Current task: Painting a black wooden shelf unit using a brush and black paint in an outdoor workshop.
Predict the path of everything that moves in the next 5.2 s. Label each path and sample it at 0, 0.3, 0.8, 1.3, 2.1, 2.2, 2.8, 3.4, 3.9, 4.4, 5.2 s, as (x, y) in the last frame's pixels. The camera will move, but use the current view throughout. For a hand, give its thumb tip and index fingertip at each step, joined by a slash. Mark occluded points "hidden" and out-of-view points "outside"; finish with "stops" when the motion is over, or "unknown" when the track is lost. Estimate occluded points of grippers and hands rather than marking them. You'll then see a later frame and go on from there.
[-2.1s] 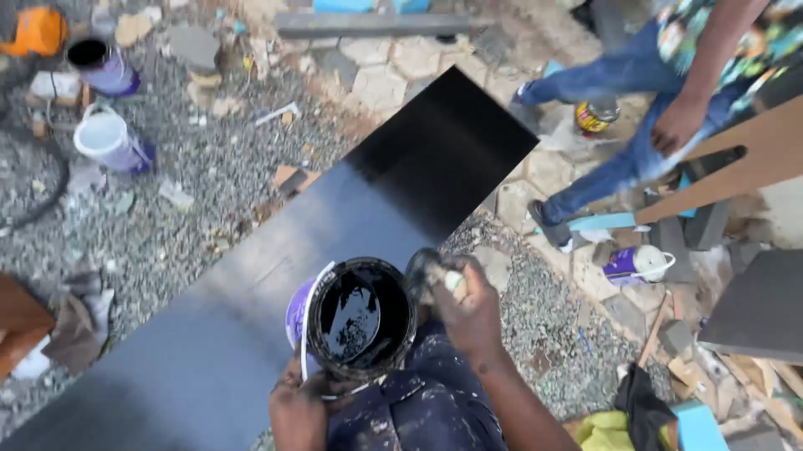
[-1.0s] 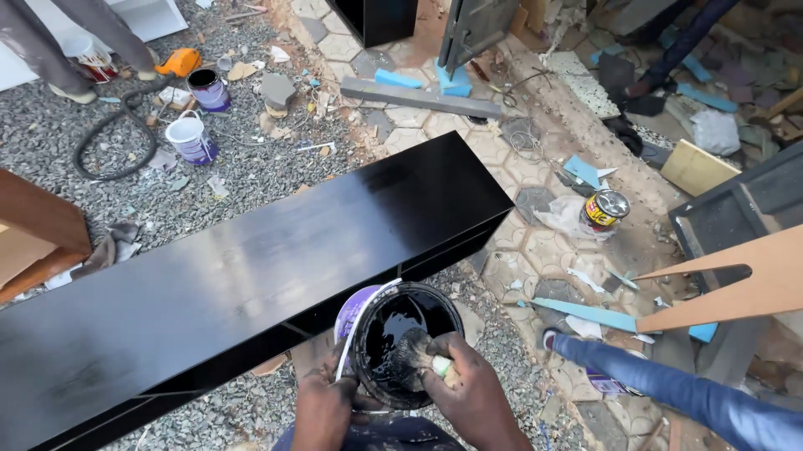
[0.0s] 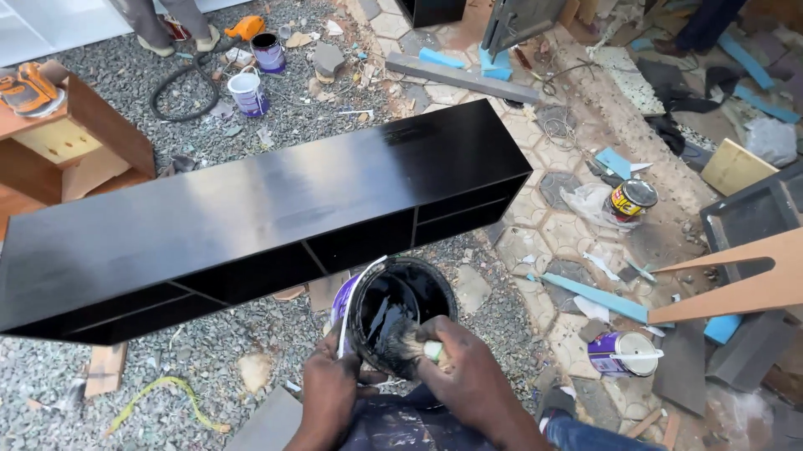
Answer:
purple bucket of black paint: (395, 316) (477, 304) (517, 326) (524, 323) (540, 312) (543, 313) (552, 307) (563, 314) (557, 323) (559, 328) (551, 329)
round paint brush: (413, 347) (530, 367) (591, 367) (599, 337) (580, 355) (577, 352) (614, 337) (601, 346) (577, 346) (559, 349) (566, 351)
left hand: (355, 357)/(342, 322) (447, 353)/(448, 351) (487, 400)/(477, 376) (510, 411)/(474, 363) (517, 389)/(491, 355) (520, 384)/(512, 357) (529, 389)/(495, 347) (543, 385)/(509, 340) (536, 394)/(500, 349) (535, 390)/(513, 344) (526, 389)/(506, 354)
right hand: (420, 362)/(420, 349) (538, 378)/(559, 335) (600, 378)/(590, 359) (617, 345)/(603, 320) (598, 362)/(571, 341) (598, 361)/(572, 337) (626, 348)/(606, 322) (616, 355)/(592, 328) (598, 357)/(567, 340) (576, 362)/(553, 338) (580, 361)/(561, 330)

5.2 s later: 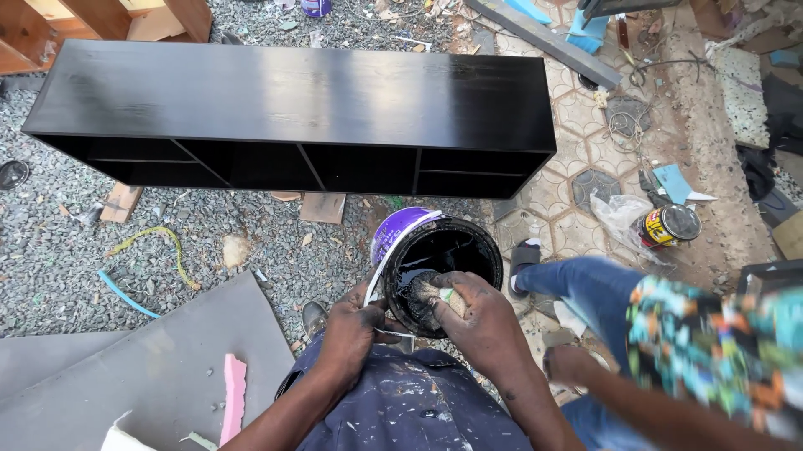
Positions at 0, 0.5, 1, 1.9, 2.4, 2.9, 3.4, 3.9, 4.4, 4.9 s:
purple bucket of black paint: (438, 272) (438, 270) (432, 245) (376, 205) (354, 196) (345, 188) (350, 191) (358, 194) (372, 203) (379, 195)
round paint brush: (434, 293) (449, 292) (432, 256) (383, 227) (371, 229) (371, 201) (382, 218) (380, 224) (370, 251) (387, 215)
left hand: (381, 312)/(386, 279) (381, 307)/(388, 275) (364, 283)/(372, 237) (305, 222)/(332, 190) (293, 205)/(317, 177) (282, 195)/(311, 171) (281, 195)/(313, 170) (298, 198)/(325, 174) (312, 196)/(335, 182) (323, 198)/(341, 182)
right hand: (437, 304)/(445, 276) (456, 304)/(457, 286) (438, 262)/(434, 238) (376, 223)/(378, 224) (369, 216)/(378, 211) (378, 208)/(375, 198) (386, 228)/(387, 233) (396, 211)/(394, 209) (368, 235)/(365, 236) (383, 212)/(394, 205)

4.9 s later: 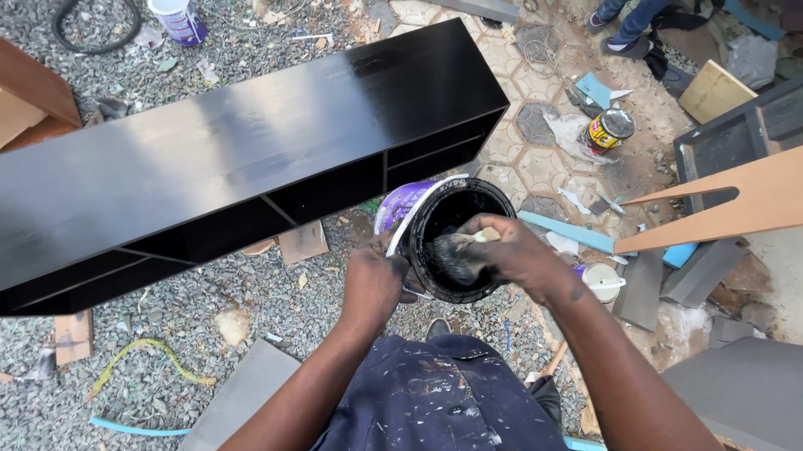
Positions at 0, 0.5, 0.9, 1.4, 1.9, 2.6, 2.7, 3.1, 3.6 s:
purple bucket of black paint: (450, 237) (467, 215) (549, 195) (613, 132) (605, 69) outside outside outside outside
round paint brush: (464, 252) (495, 257) (577, 222) (636, 147) (626, 73) outside outside outside outside
left hand: (402, 265)/(399, 237) (423, 247)/(416, 226) (513, 210)/(499, 194) (582, 152)/(565, 144) (579, 89)/(566, 74) outside outside outside outside/(564, 14)
right hand: (466, 252)/(461, 238) (492, 247)/(484, 242) (569, 225)/(557, 222) (630, 147)/(620, 148) (628, 74)/(615, 77) outside outside outside outside

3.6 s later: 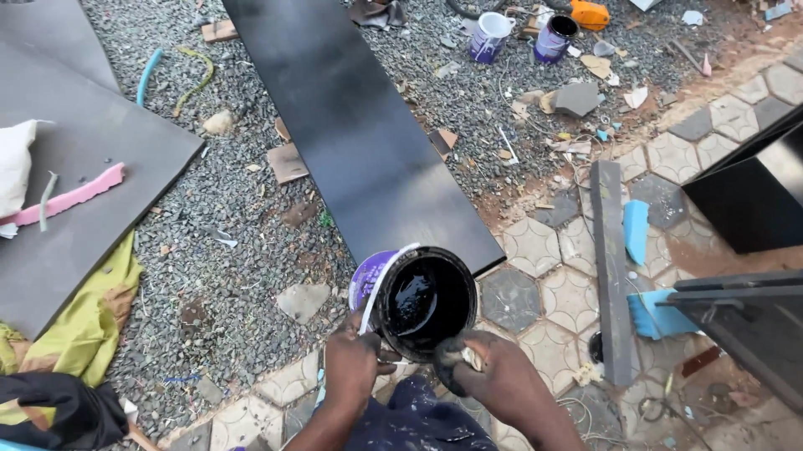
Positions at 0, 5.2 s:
purple bucket of black paint: (417, 302) (318, 410)
round paint brush: (460, 362) (347, 366)
left hand: (372, 345)/(360, 302) (293, 441)/(293, 411)
right hand: (450, 365)/(457, 341) (344, 363)/(353, 363)

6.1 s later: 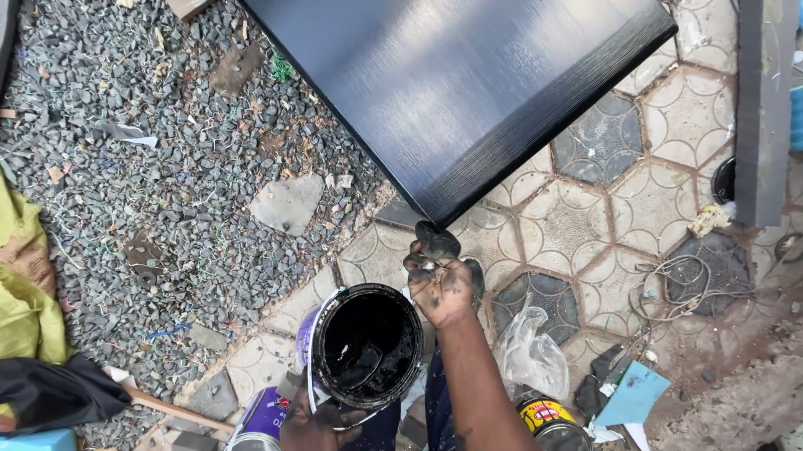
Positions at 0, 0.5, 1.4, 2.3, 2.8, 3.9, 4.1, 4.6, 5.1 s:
purple bucket of black paint: (364, 346) (364, 349) (302, 332) (204, 159) (111, 49) (198, 69) (211, 92) (149, 22) outside
round paint brush: (433, 252) (452, 255) (392, 280) (337, 150) (256, 62) (332, 149) (400, 187) (245, 13) outside
left hand: (338, 417)/(309, 372) (340, 412)/(317, 375) (269, 411)/(237, 364) (146, 212)/(153, 182) (39, 83)/(35, 71) (108, 47)/(149, 33) (135, 75)/(167, 45) outside outside
right hand: (432, 256)/(422, 239) (459, 259)/(457, 257) (383, 294)/(423, 284) (333, 158)/(332, 137) (246, 70)/(245, 52) (325, 140)/(341, 154) (395, 179)/(412, 190) (233, 7)/(241, 10) outside

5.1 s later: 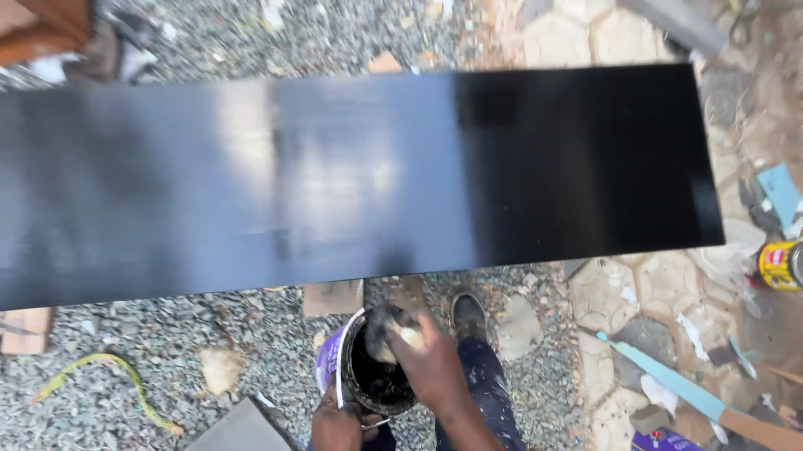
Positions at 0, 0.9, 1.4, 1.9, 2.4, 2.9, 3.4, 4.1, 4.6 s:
purple bucket of black paint: (373, 362) outside outside outside outside outside outside outside outside
round paint brush: (397, 335) outside outside outside outside outside outside outside outside
left hand: (358, 403)/(346, 378) outside outside outside outside outside outside outside outside
right hand: (389, 330)/(398, 325) outside outside outside unknown

